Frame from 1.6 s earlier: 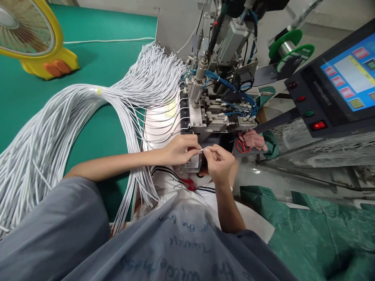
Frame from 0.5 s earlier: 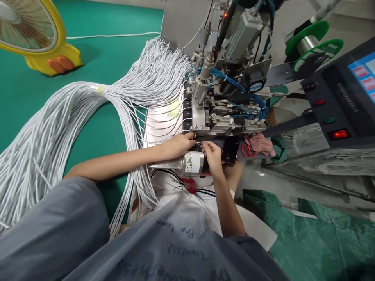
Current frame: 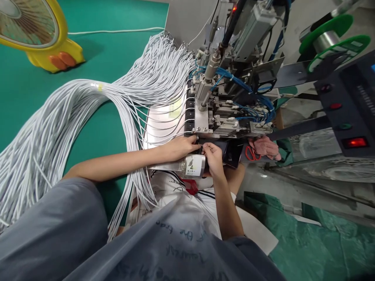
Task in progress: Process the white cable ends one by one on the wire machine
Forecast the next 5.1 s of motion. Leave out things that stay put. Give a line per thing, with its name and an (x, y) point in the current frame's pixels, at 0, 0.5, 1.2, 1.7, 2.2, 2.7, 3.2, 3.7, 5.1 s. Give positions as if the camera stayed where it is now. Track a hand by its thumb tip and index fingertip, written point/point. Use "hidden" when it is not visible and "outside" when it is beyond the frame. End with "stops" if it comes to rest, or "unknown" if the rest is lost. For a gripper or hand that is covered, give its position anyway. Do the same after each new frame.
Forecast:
white cable: (200, 146) (199, 144) (196, 145) (189, 132) (183, 133) stops
white cable: hidden hidden hidden hidden hidden (209, 181) (205, 179) (205, 176) (205, 164)
left hand: (192, 147)/(200, 145) (192, 147)/(198, 146) (181, 145)/(182, 148) (179, 133)/(182, 134) (202, 188)/(203, 183) (207, 185)/(206, 188) (203, 180)/(202, 189) (205, 181)/(203, 185) (203, 166)/(201, 168)
right hand: (204, 144)/(203, 147) (204, 142)/(202, 148) (207, 141)/(206, 149) (148, 180)/(145, 180) (169, 183)/(167, 183) (214, 183)/(213, 180) (209, 181)/(207, 179) (210, 174)/(206, 173) (209, 160)/(205, 165)

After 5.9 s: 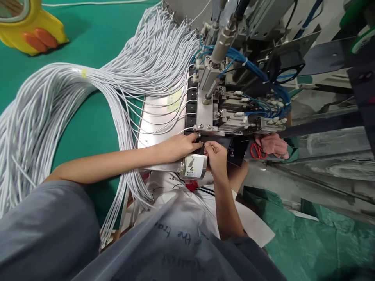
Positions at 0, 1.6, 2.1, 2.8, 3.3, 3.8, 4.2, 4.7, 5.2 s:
white cable: (202, 144) (191, 129) (184, 129) stops
white cable: hidden hidden (166, 156) (209, 172) (205, 170) (205, 165) (202, 144) stops
left hand: (191, 147)/(200, 144) (176, 130)/(179, 135) (206, 185)/(209, 177) (206, 171)/(210, 177) (204, 171)/(205, 174) (202, 163)/(205, 166) (191, 145)/(193, 146) (191, 145)/(199, 144) (192, 146)/(199, 144)
right hand: (205, 143)/(204, 146) (140, 175)/(139, 175) (187, 170)/(189, 174) (213, 168)/(210, 167) (209, 165)/(206, 170) (211, 161)/(206, 166) (209, 146)/(206, 145) (204, 142)/(204, 145) (209, 145)/(206, 144)

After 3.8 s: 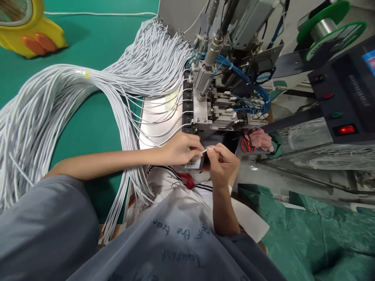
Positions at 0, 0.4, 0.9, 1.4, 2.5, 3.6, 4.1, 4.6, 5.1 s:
white cable: (204, 151) (200, 137) (199, 138) (199, 138) (198, 137) hidden (182, 125) stops
white cable: hidden hidden hidden hidden hidden (159, 167) (210, 166) stops
left hand: (202, 150)/(204, 154) (190, 138)/(191, 140) (190, 139)/(196, 137) (190, 139)/(196, 137) (189, 139)/(195, 137) (193, 148)/(192, 150) (203, 167)/(206, 171) (203, 167)/(206, 174) (207, 167)/(206, 172)
right hand: (209, 147)/(205, 153) (205, 138)/(203, 138) (201, 135)/(201, 139) (205, 138)/(203, 137) (200, 133)/(202, 141) (156, 170)/(152, 171) (216, 169)/(218, 167) (212, 167)/(210, 166) (210, 161)/(208, 164)

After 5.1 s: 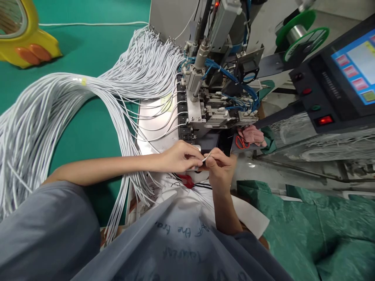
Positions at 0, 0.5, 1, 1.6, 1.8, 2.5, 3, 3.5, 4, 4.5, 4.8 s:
white cable: (205, 159) (203, 155) (195, 137) (196, 137) (195, 137) (191, 137) (182, 128) (178, 126) stops
white cable: hidden hidden hidden hidden hidden hidden hidden hidden (211, 167) (207, 166) (205, 162)
left hand: (203, 162)/(204, 167) (204, 157)/(202, 161) (191, 137)/(187, 141) (188, 139)/(194, 137) (188, 139)/(194, 137) (179, 137)/(177, 141) (173, 129)/(176, 130) (202, 181)/(203, 179) (207, 167)/(208, 171) (206, 166)/(207, 174) (196, 160)/(200, 170)
right hand: (206, 156)/(204, 159) (207, 151)/(203, 155) (201, 135)/(198, 136) (198, 134)/(197, 137) (197, 135)/(197, 138) (196, 131)/(197, 139) (151, 176)/(149, 175) (176, 177)/(169, 177) (215, 169)/(213, 166) (210, 168)/(207, 166) (209, 163)/(208, 166)

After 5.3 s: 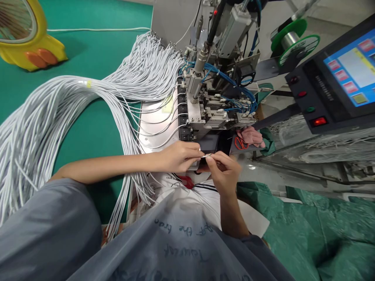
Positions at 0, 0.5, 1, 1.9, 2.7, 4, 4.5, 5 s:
white cable: (204, 156) (203, 153) (200, 148) (196, 137) (190, 137) (179, 127) stops
left hand: (199, 158)/(200, 162) (199, 156)/(200, 159) (199, 151)/(199, 153) (187, 139)/(193, 137) (176, 137)/(177, 141) (204, 159)/(206, 162) (201, 155)/(202, 159) (204, 154)/(201, 158)
right hand: (206, 157)/(204, 160) (207, 154)/(203, 156) (205, 144)/(200, 148) (197, 135)/(197, 139) (209, 133)/(207, 142) (206, 155)/(207, 156) (204, 153)/(204, 156) (205, 151)/(199, 153)

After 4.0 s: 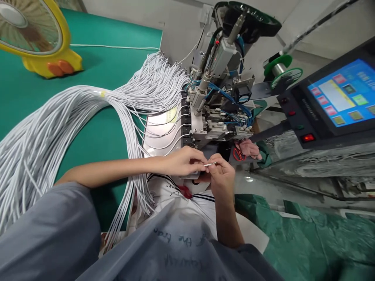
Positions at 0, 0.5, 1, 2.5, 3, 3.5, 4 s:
white cable: (207, 165) (205, 162) (204, 161) (197, 145) (193, 146) (184, 135) (180, 136)
left hand: (206, 168)/(207, 170) (203, 163)/(204, 168) (206, 163)/(203, 167) (188, 147)/(193, 147) (181, 147)/(179, 150) (177, 135)/(178, 139) (204, 181)/(205, 175)
right hand: (208, 164)/(208, 165) (206, 162)/(205, 164) (207, 160)/(201, 161) (199, 144)/(198, 148) (198, 141)/(198, 149) (150, 181)/(147, 178) (174, 181)/(172, 182)

